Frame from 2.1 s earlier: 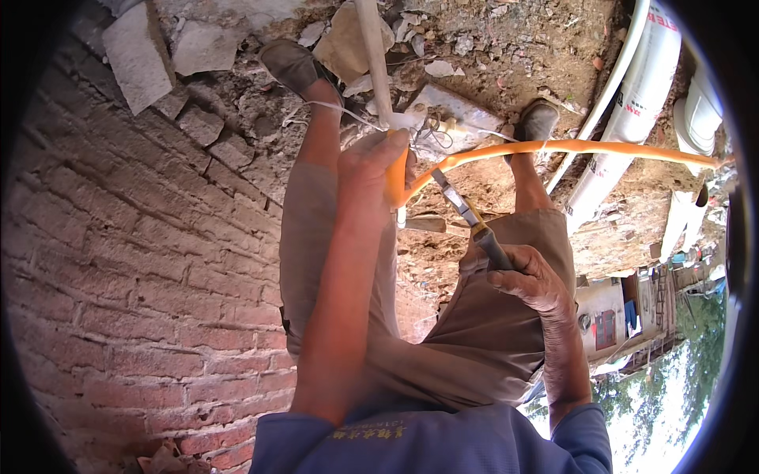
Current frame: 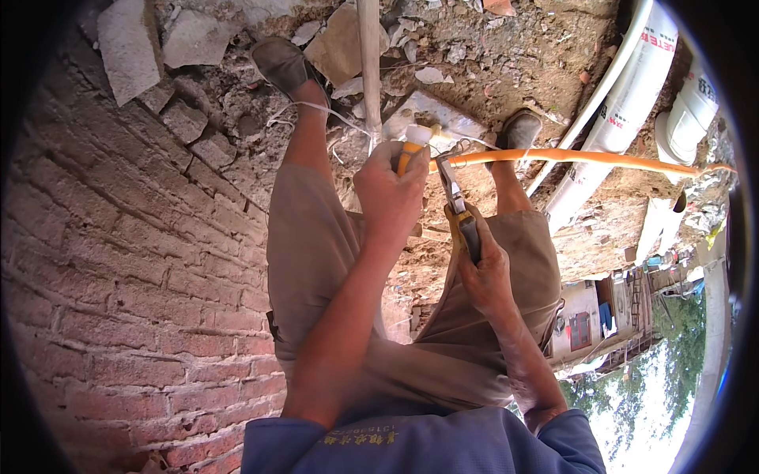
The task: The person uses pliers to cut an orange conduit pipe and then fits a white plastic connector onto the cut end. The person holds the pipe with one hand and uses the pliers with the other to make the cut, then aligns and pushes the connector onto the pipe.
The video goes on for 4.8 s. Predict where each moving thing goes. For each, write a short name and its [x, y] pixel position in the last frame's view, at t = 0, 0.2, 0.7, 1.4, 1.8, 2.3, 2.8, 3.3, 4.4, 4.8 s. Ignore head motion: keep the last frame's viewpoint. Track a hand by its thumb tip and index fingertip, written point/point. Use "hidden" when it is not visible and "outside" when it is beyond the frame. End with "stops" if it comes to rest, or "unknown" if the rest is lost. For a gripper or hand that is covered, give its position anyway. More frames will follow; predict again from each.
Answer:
yellow and grey pliers: [459, 209] [457, 209] [455, 207] [447, 212] [447, 220] [440, 213] [436, 214] [444, 221] [428, 239] [432, 241]
white plastic connector: [417, 135] [417, 137] [415, 141] [414, 143] [416, 146] [416, 149] [414, 150] [407, 147] [413, 144] [415, 146]
thin metal wire: [444, 155] [441, 156] [440, 159] [439, 159] [436, 163] [434, 164] [432, 165] [430, 166] [439, 165] [438, 165]
left hand: [423, 152]/[415, 156] [423, 156]/[412, 159] [422, 157]/[411, 160] [417, 158]/[410, 162] [419, 160]/[413, 165] [420, 162]/[410, 167] [418, 164]/[407, 170] [411, 157]/[405, 164] [416, 156]/[417, 166] [419, 158]/[416, 163]
right hand: [465, 252]/[469, 209] [465, 251]/[469, 207] [465, 242]/[471, 199] [447, 256]/[447, 227] [449, 267]/[442, 244] [447, 263]/[429, 227] [438, 261]/[427, 227] [446, 261]/[450, 235] [426, 288]/[437, 235] [438, 276]/[440, 250]

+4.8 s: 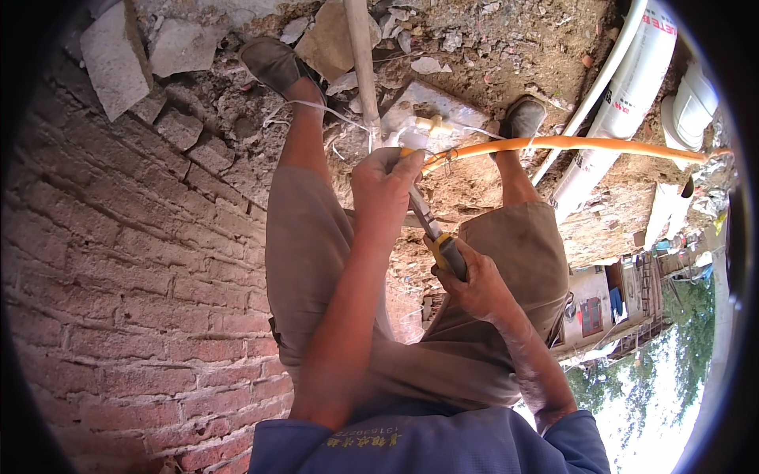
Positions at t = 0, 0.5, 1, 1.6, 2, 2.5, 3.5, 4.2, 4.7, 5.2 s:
yellow and grey pliers: [436, 237] [452, 221] [446, 209] [441, 207] [440, 209] [440, 216] [443, 204] [435, 205] [433, 190] [441, 190]
white plastic connector: [414, 141] [414, 141] [420, 148] [420, 149] [423, 152] [431, 157] [425, 152] [419, 148] [414, 142] [416, 140]
thin metal wire: [440, 159] [440, 159] hidden hidden hidden hidden hidden hidden [444, 147] [445, 143]
left hand: [418, 153]/[416, 158] [419, 153]/[415, 155] [424, 161]/[415, 168] [423, 165]/[412, 167] [426, 170]/[414, 171] [432, 173]/[419, 173] [430, 168]/[419, 170] [421, 159]/[415, 162] stops
right hand: [444, 274]/[445, 246] [453, 256]/[453, 247] [445, 252]/[442, 235] [436, 255]/[432, 217] [435, 254]/[430, 224] [426, 252]/[416, 237] [430, 240]/[431, 233] [422, 243]/[416, 238] [427, 218]/[434, 212] [428, 228]/[434, 218]

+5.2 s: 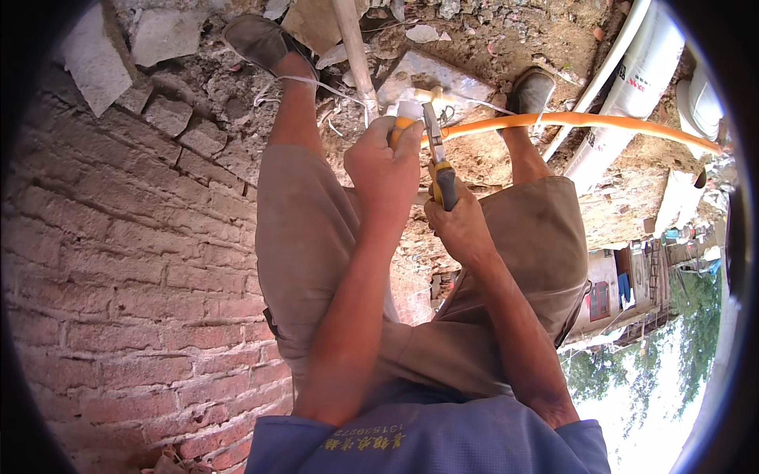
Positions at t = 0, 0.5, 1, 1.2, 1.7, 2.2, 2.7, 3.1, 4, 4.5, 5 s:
yellow and grey pliers: [440, 165] [431, 173] [438, 157] [437, 170] [431, 164] [446, 164] [443, 166] [441, 173] [443, 173] [446, 170] [443, 182]
left hand: [417, 127]/[406, 126] [412, 125]/[406, 126] [411, 123]/[404, 123] [414, 122]/[408, 123] [400, 119]/[398, 120] [410, 120]/[404, 123] [405, 121]/[403, 125] [406, 119]/[405, 122] [412, 121]/[407, 122] [406, 121]/[406, 126] [413, 122]/[412, 125]
right hand: [427, 206]/[434, 195] [426, 216]/[408, 202] [429, 199]/[438, 184] [438, 217]/[413, 202] [423, 211]/[424, 193] [445, 193]/[457, 179] [431, 207]/[436, 188] [433, 220]/[419, 206] [457, 222]/[421, 211] [458, 226]/[427, 203] [453, 246]/[423, 206]

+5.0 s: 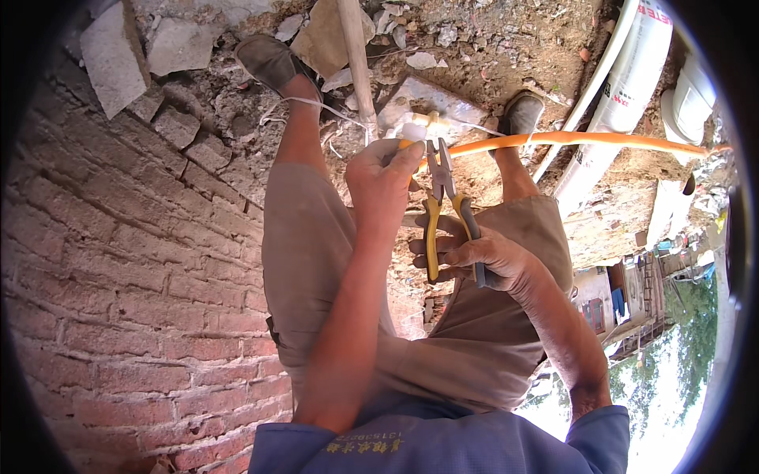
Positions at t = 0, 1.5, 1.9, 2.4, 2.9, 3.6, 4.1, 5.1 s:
yellow and grey pliers: [444, 199] [477, 72] stops
orange flexible pipe: [498, 142] [506, 138] [516, 137] [513, 137] [496, 137] [510, 138] [497, 139] [495, 136]
thin metal wire: hidden [423, 146] [433, 150] [435, 158] [436, 164] [434, 151] [431, 165] [423, 166]
right hand: [452, 259]/[423, 223] [434, 142]/[432, 155] [437, 157]/[450, 159] [439, 161]/[442, 165] [450, 158]/[442, 166] [445, 155]/[443, 132] [438, 156]/[428, 144] [443, 178]/[429, 150]

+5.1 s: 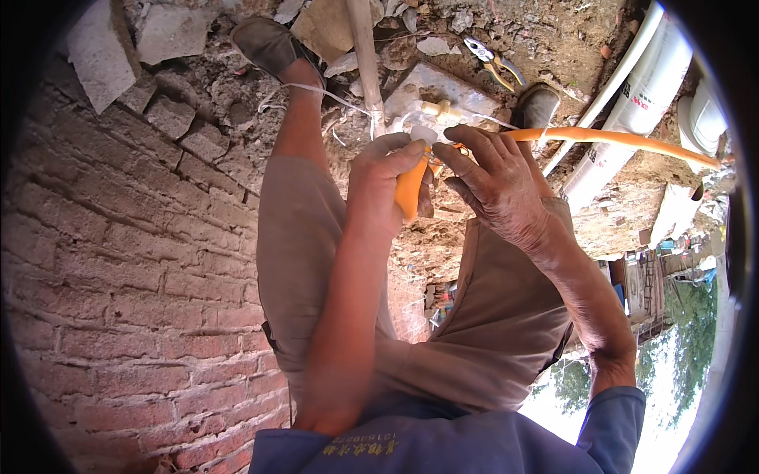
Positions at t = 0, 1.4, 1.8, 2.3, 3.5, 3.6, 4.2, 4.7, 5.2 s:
orange flexible pipe: [515, 135] [508, 142] [506, 142] [504, 143] [517, 152] [517, 150] [528, 149] [508, 148] [506, 148]
white plastic connector: [423, 135] [435, 144] [434, 150] [432, 151] [442, 157] [437, 154] [438, 154] [436, 160] [436, 165]
thin metal wire: [435, 164] [447, 170] [449, 176] [446, 178] [448, 187] hidden hidden hidden hidden
left hand: [418, 145]/[422, 145] [418, 148]/[433, 149] [420, 152]/[431, 157] [417, 155]/[428, 157] [426, 157]/[436, 168] [423, 156]/[434, 167] [427, 157]/[438, 169] [424, 161]/[434, 172] [427, 166]/[434, 176]
right hand: [456, 177]/[443, 147] [454, 185]/[457, 162] [461, 187]/[452, 170] [460, 186]/[452, 151] [467, 200]/[462, 179] [465, 197]/[459, 179] [458, 193]/[459, 179] [459, 192]/[454, 181] [448, 190]/[455, 182]

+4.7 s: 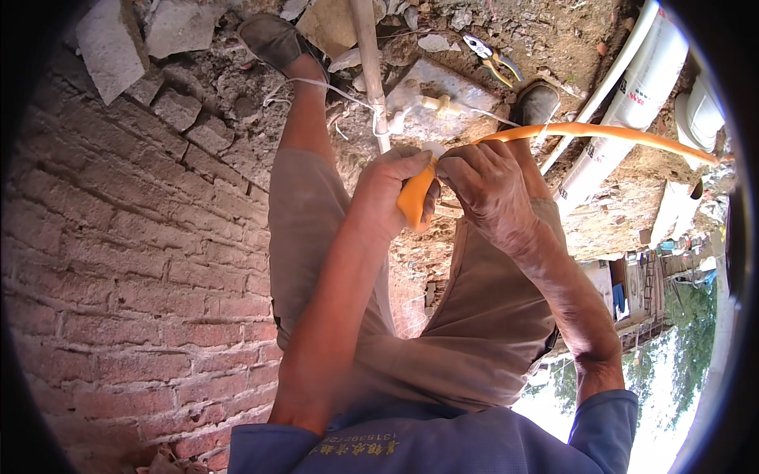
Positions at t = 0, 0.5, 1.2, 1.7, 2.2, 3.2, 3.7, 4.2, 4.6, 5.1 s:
orange flexible pipe: [503, 136] [501, 137] [502, 135] [503, 132] [506, 130] [508, 126] [503, 125] [497, 118] [493, 109] [485, 111]
white plastic connector: [433, 149] [433, 154] [440, 163] [445, 162] [446, 170] [446, 171] [442, 158] [431, 145] [421, 138] [413, 116]
thin metal wire: hidden hidden [445, 187] [453, 197] [449, 204] [460, 209] [460, 200] [445, 180] [443, 169] [439, 152]
left hand: [421, 150]/[431, 161] [425, 155]/[432, 164] [431, 162]/[435, 170] [438, 159]/[440, 170] [443, 168]/[440, 185] [447, 166]/[446, 175] [442, 160]/[445, 159] [425, 148]/[425, 141] [416, 142]/[409, 129] [403, 125]/[398, 110]
right hand: [455, 179]/[450, 168] [445, 177]/[452, 170] [449, 187]/[452, 180] [453, 183]/[455, 179] [449, 189]/[447, 193] [459, 185]/[451, 193] [461, 178]/[449, 180] [493, 104]/[520, 69] [486, 90]/[514, 61] [490, 96]/[497, 84]

